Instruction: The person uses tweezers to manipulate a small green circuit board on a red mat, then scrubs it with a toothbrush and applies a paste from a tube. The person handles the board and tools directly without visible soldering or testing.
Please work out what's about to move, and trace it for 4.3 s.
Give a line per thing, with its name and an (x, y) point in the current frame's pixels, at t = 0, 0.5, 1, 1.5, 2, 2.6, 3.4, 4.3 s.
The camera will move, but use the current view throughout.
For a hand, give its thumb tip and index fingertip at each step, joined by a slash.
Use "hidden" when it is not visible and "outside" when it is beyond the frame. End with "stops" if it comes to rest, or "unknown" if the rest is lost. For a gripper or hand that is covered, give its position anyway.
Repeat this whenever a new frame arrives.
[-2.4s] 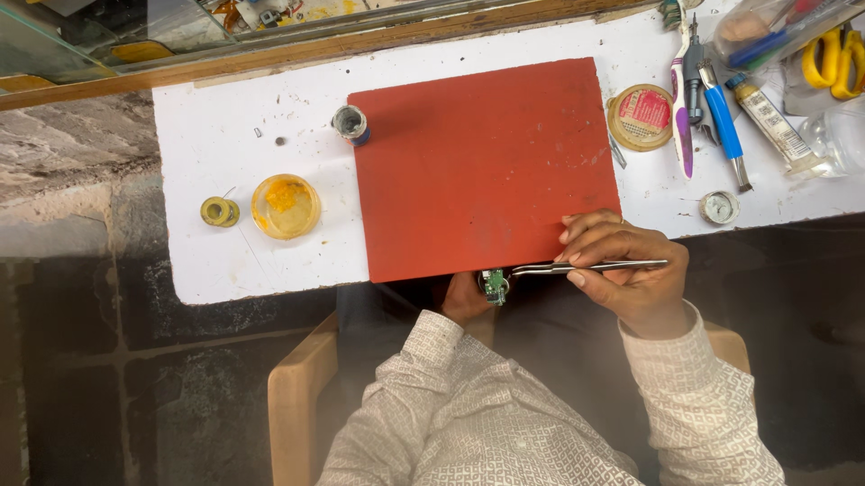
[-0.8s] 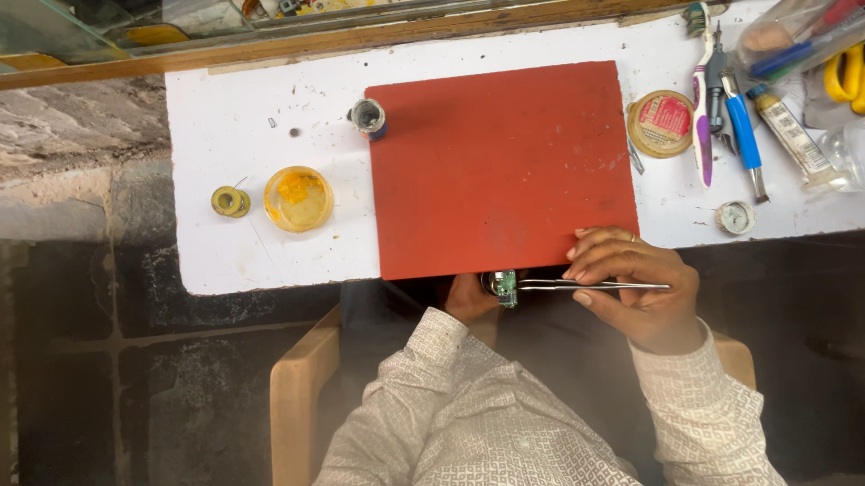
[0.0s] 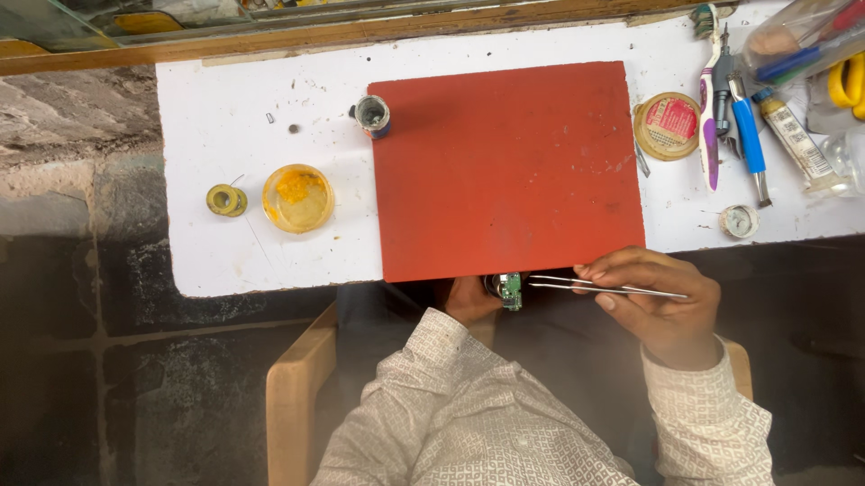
metal tweezers: (608, 288) (592, 298) stops
right hand: (599, 296)/(599, 276) (582, 305)/(591, 295) stops

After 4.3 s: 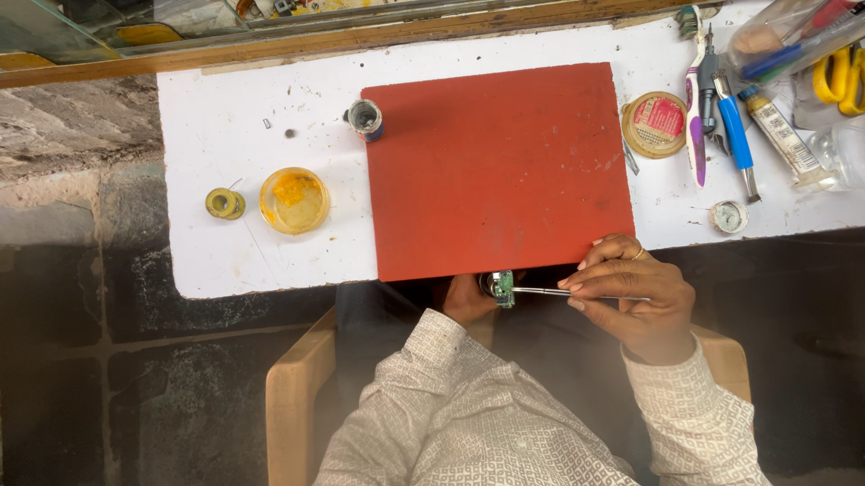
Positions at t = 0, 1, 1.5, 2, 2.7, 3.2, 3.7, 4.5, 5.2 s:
metal tweezers: (581, 294) (596, 289) (592, 319) (580, 318) stops
right hand: (568, 303)/(577, 291) (580, 296)/(593, 285) (575, 320)/(585, 304) (565, 318)/(570, 311) stops

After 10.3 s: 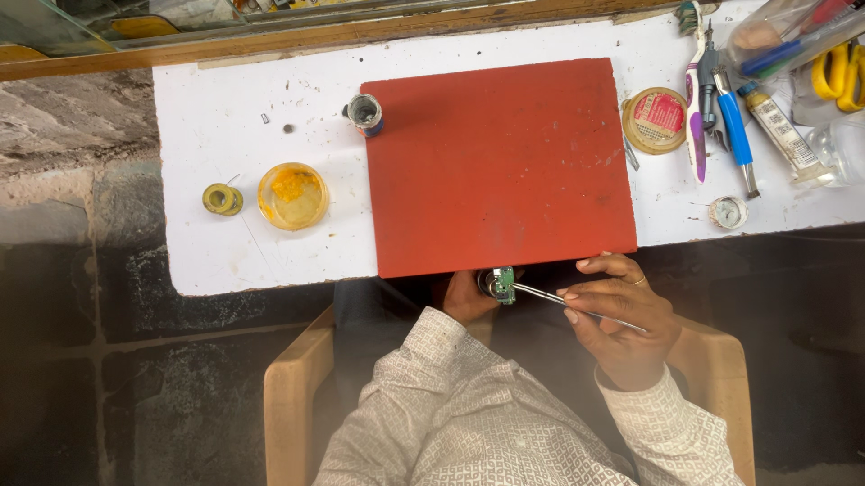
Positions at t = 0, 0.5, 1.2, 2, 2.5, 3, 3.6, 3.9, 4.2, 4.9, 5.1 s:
metal tweezers: (578, 306) (580, 306) (647, 317) (738, 398) outside hidden hidden hidden hidden hidden (754, 384)
black hot air gun handpiece: (488, 282) (489, 281) (459, 280) (494, 412) outside outside outside outside outside hidden hidden
left hand: (516, 292)/(504, 261) (514, 294)/(502, 257) (490, 284)/(471, 252) (603, 419)/(559, 359) outside (582, 429)/(581, 419) (413, 337)/(405, 328) (395, 325)/(384, 318) (406, 330)/(394, 326) (407, 304)/(389, 311) (405, 297)/(390, 309)
right hand: (563, 311)/(570, 301) (566, 310)/(571, 300) (630, 321)/(641, 309) (742, 431)/(757, 415) outside outside outside outside outside unknown

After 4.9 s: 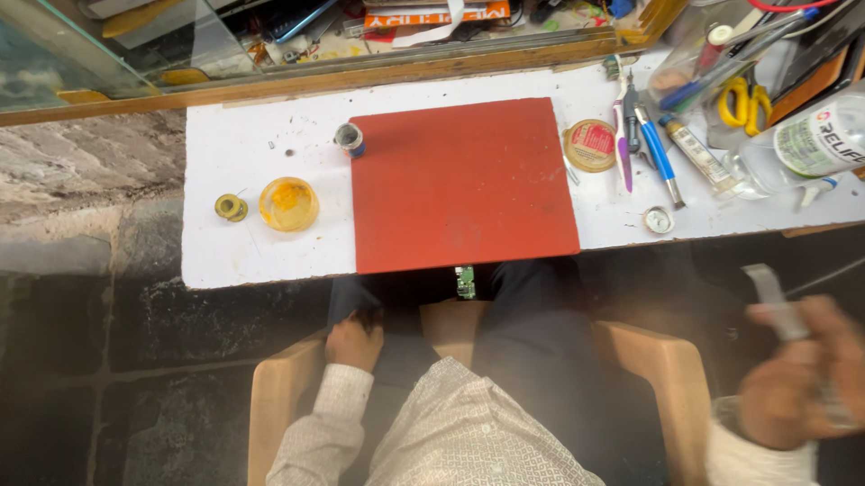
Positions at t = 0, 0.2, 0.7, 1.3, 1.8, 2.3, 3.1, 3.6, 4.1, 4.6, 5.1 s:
metal tweezers: hidden (634, 334) (630, 258) (563, 144) stops
small green circuit board: (465, 282) (465, 282) (465, 282) (465, 282) (465, 282) (465, 282) (465, 283) (475, 257) (456, 222) (457, 221) (455, 208)
left hand: (381, 314)/(366, 322) (379, 307)/(367, 320) (378, 303)/(368, 320) (378, 304)/(367, 315) (386, 307)/(371, 313) (431, 288)/(427, 287) (439, 282)/(451, 276) (443, 268)/(457, 259) (434, 231)/(433, 216) (449, 246)/(448, 182) (446, 242)/(440, 180)

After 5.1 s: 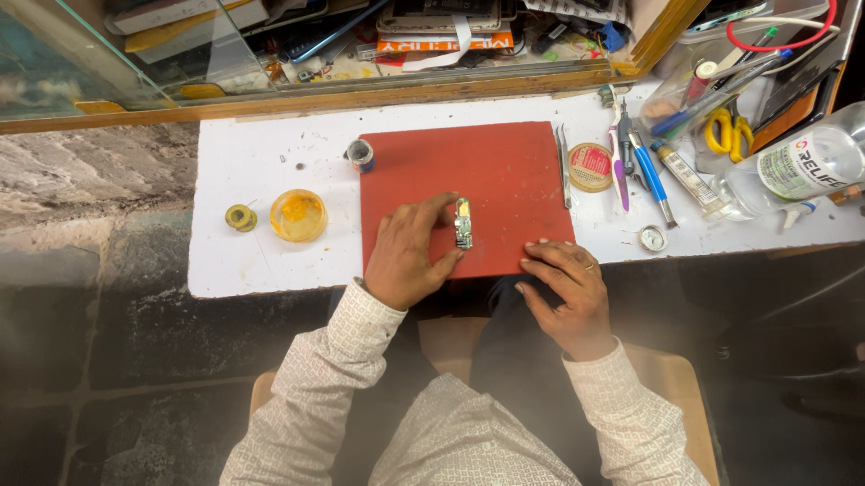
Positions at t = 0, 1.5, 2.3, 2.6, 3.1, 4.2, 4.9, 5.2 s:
purple and white toothbrush: (616, 150) (616, 150) (616, 150) (616, 150) (616, 150) (620, 153) outside hidden
left hand: (456, 256)/(453, 196) (426, 280)/(426, 265) (427, 278)/(425, 264) (427, 277)/(424, 265) stops
right hand: (521, 284)/(524, 264) (501, 337)/(497, 329) (497, 339)/(495, 329) (498, 338)/(497, 329) (498, 340)/(498, 331) (611, 112)/(619, 111) outside outside

